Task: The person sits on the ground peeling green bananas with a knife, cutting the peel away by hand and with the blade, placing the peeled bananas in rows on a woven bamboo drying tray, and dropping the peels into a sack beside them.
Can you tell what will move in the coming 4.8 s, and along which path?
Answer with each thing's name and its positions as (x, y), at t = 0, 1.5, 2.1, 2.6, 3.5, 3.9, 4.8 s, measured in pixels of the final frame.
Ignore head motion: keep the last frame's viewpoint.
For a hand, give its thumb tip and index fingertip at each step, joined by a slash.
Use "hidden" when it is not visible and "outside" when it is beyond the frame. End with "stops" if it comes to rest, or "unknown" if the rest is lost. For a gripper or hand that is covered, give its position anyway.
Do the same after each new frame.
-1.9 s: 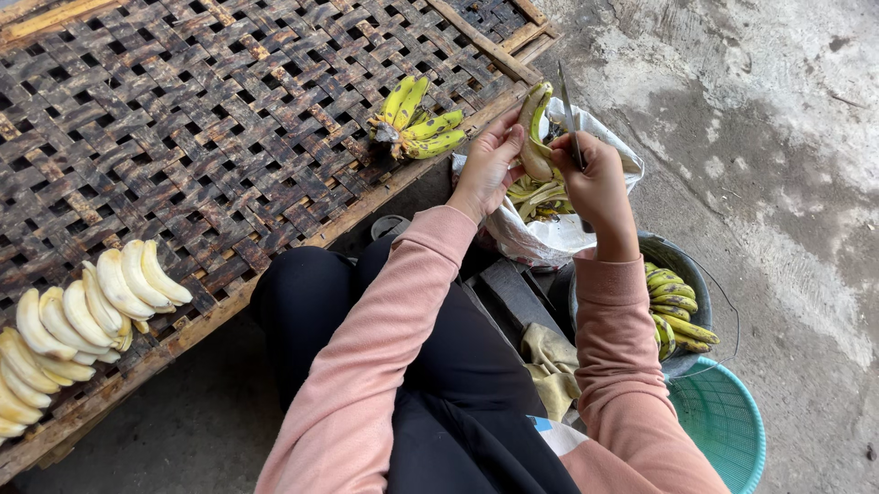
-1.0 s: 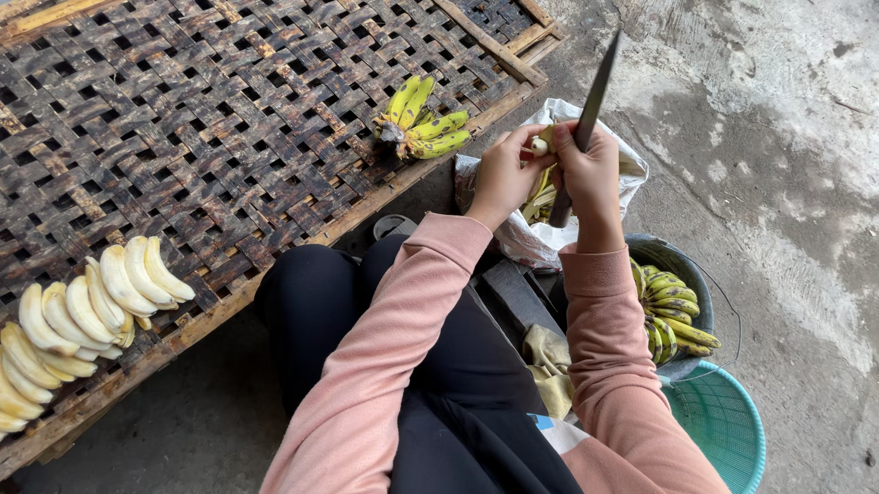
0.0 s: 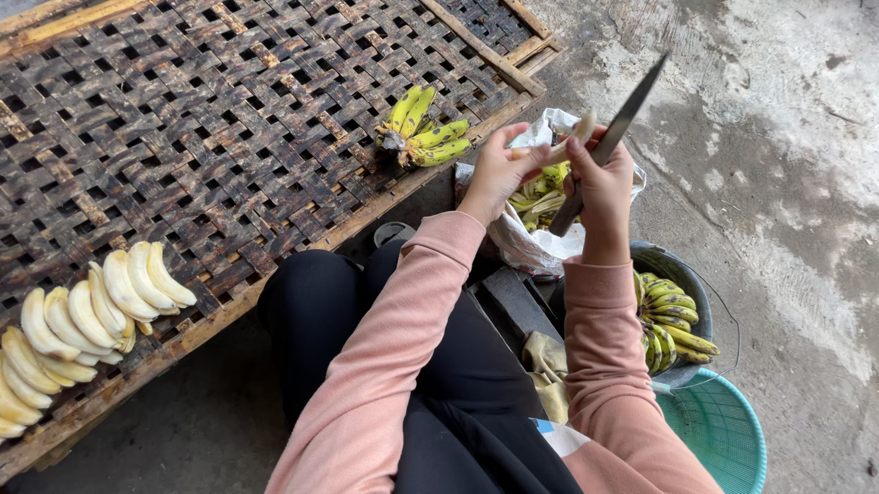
kitchen knife: (608, 141) (496, 193) (528, 145) (556, 102) (641, 236) (628, 268) (629, 282)
small bunch of green bananas: (418, 133) (418, 133) (418, 133) (418, 133) (418, 133) (418, 133) (391, 111)
small banana: (556, 141) (482, 147) (494, 160) (491, 155) (51, 333) (32, 336) (32, 336)
left hand: (543, 148)/(535, 131) (455, 108)/(478, 105) (480, 125)/(501, 120) (502, 116)/(527, 93) (49, 286)/(33, 284) (278, 142)/(265, 121) (379, 90)/(385, 95)
right hand: (571, 140)/(575, 130) (505, 203)/(501, 165) (508, 180)/(505, 142) (559, 134)/(575, 88) (638, 219)/(651, 207) (634, 229)/(651, 216) (623, 261)/(644, 244)

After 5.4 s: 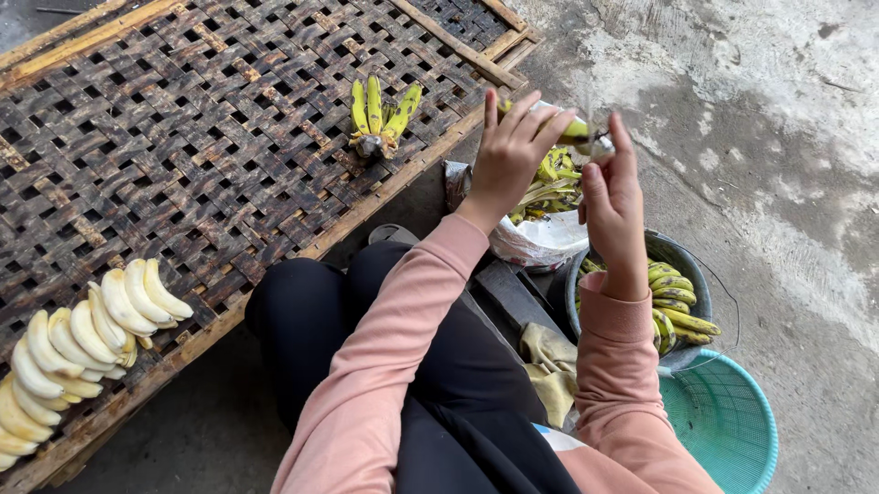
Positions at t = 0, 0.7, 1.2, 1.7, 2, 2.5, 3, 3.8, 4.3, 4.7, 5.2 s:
kitchen knife: (592, 151) (574, 150) (569, 169) (584, 118) (592, 135) (565, 123) (576, 155) (585, 145) (537, 175) (498, 200) (488, 201)
small banana: (552, 121) (529, 135) (515, 116) (535, 126) (501, 115) (526, 145) (518, 146) (539, 135) (521, 158) (469, 139) (472, 142)
left hand: (548, 137)/(571, 110) (532, 147)/(555, 126) (526, 138)/(518, 100) (539, 148)/(537, 124) (504, 127)/(504, 102) (546, 151)/(536, 126) (533, 144)/(527, 143) (542, 142)/(543, 119) (510, 137)/(533, 144) (444, 109)/(465, 95) (449, 107)/(469, 105)
right hand: (588, 168)/(617, 119) (579, 149)/(569, 138) (582, 146)/(562, 162) (549, 120)/(554, 118) (568, 131)/(567, 137) (534, 134)/(540, 126) (559, 143)/(557, 147) (552, 154)/(568, 128) (521, 161)/(531, 151) (509, 214)/(511, 170) (501, 223)/(500, 178)

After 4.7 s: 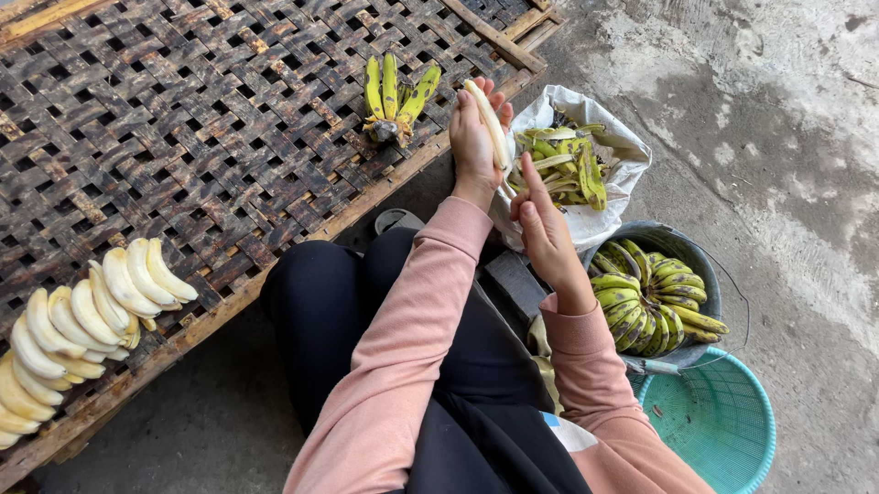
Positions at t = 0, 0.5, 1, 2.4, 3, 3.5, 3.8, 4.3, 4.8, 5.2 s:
kitchen knife: (512, 188) (502, 189) (509, 185) (579, 84) (619, 199) (652, 213) (631, 225) (646, 256) (595, 228) (579, 161)
small bunch of green bananas: (396, 103) (396, 103) (396, 103) (396, 103) (396, 103) (396, 103) (396, 103) (385, 105) (371, 103) (371, 117)
small banana: (488, 123) (489, 127) (498, 138) (379, 157) (7, 356) outside outside hidden hidden hidden
small banana: hidden hidden hidden hidden hidden hidden hidden hidden (349, 94) (537, 111)
left hand: (459, 90)/(481, 75) (464, 88)/(485, 86) (474, 98)/(494, 97) (373, 100)/(389, 85) (34, 316)/outside (82, 206)/(38, 194) (445, 93)/(442, 72) (410, 109)/(395, 69) (332, 49)/(348, 59) (533, 121)/(550, 96)
right hand: (523, 203)/(528, 158) (514, 212)/(516, 165) (517, 196)/(519, 150) (583, 131)/(614, 72) (610, 214)/(643, 178) (640, 225)/(680, 191) (619, 237)/(658, 203) (634, 266)/(669, 235) (585, 237)/(617, 204) (581, 165)/(602, 118)

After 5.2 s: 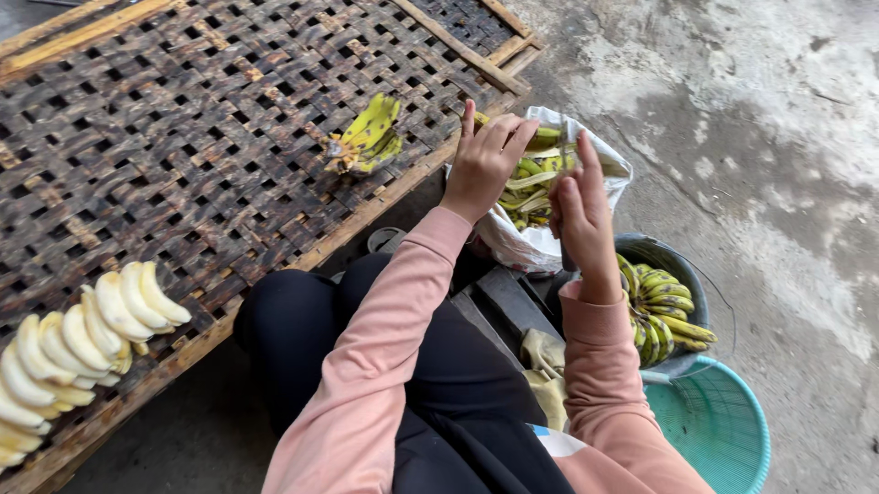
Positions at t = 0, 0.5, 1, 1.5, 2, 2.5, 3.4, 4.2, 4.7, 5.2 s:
kitchen knife: (564, 178) (569, 158) (563, 193) (578, 172) (554, 169) (574, 174) (607, 182) (604, 158) (556, 186) (486, 196)
small banana: (522, 132) (529, 143) (513, 125) (472, 132) (519, 142) (522, 163) (484, 149) (519, 167) (508, 157) (470, 142)
left hand: (519, 141)/(534, 118) (531, 158)/(547, 138) (515, 140)/(514, 111) (440, 126)/(454, 111) (519, 144)/(513, 120) (512, 151)/(527, 150) (459, 135)/(470, 129) (524, 163)/(529, 142) (489, 129)/(493, 121) (438, 108)/(461, 102)
right hand: (566, 182)/(584, 138) (564, 160)/(569, 146) (574, 163)/(548, 182) (575, 162)/(584, 168) (543, 176)/(546, 171) (579, 162)/(587, 154) (600, 161)/(594, 165) (583, 155)/(587, 148) (531, 185)/(535, 165) (495, 217)/(494, 175)

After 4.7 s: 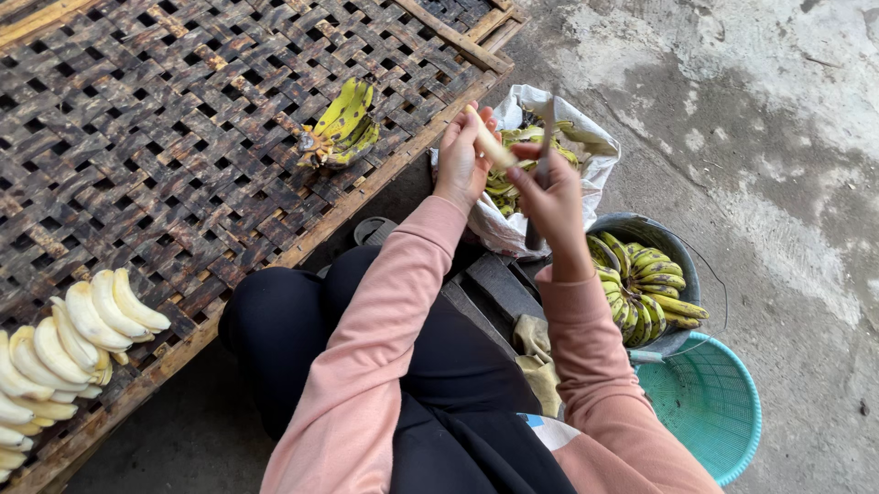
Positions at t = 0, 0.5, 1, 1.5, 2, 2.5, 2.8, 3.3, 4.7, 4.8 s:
kitchen knife: (543, 167) (470, 182) (481, 185) (478, 155) (475, 125) (541, 128) (558, 161) (602, 182) (590, 174) (577, 197)
small banana: (490, 140) (450, 126) (464, 137) (482, 146) (477, 137) (95, 244) outside outside hidden hidden
small banana: hidden hidden hidden hidden hidden hidden hidden hidden (499, 75) (510, 95)
left hand: (472, 110)/(476, 101) (417, 91)/(441, 84) (439, 96)/(461, 96) (463, 106)/(486, 106) (494, 106)/(497, 95) (113, 198)/(94, 186) outside (90, 217)/(37, 205) (504, 93)/(505, 51) (515, 109)/(532, 84)
right hand: (516, 168)/(520, 147) (480, 203)/(477, 159) (484, 191)/(484, 147) (496, 168)/(495, 125) (501, 155)/(500, 104) (544, 153)/(565, 103) (554, 181)/(577, 137) (596, 203)/(630, 164) (594, 166)/(609, 124) (582, 153)/(598, 107)

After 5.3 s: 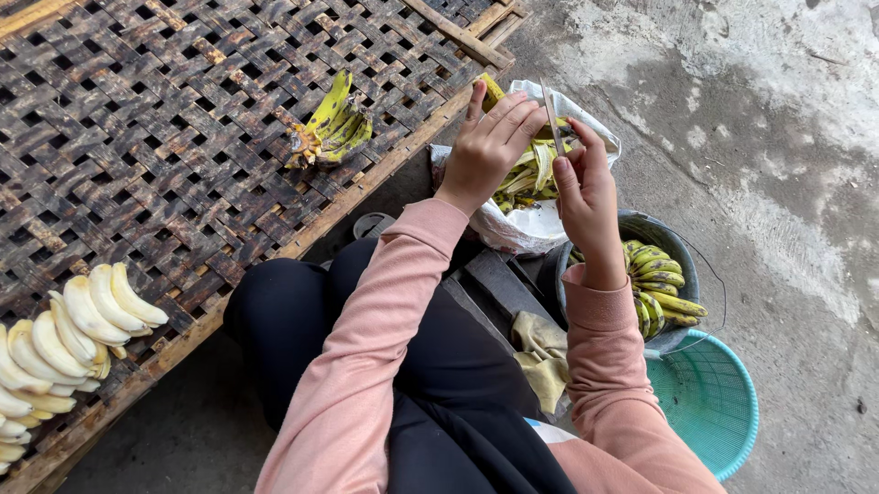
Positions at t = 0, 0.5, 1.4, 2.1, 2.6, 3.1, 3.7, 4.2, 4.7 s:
kitchen knife: (559, 144) (579, 143) (574, 101) (568, 143) (589, 146) (563, 118) (590, 136) (534, 154) (472, 175)
small banana: (525, 111) (530, 121) (534, 118) (513, 120) (496, 121) (528, 136) (529, 114) (451, 123) (456, 117)
left hand: (527, 128)/(543, 108) (530, 136)/(549, 114) (530, 123)/(531, 100) (525, 117)/(530, 115) (503, 114)/(499, 101) (540, 134)/(538, 117) (522, 132)/(517, 96) (417, 83)/(435, 80) (419, 78)/(448, 77)
right hand: (558, 161)/(570, 125) (606, 121)/(573, 134) (543, 106)/(547, 103) (554, 130)/(550, 134) (563, 141)/(577, 121) (548, 105)/(546, 110) (580, 126)/(572, 114) (504, 188)/(501, 146) (484, 194)/(479, 153)

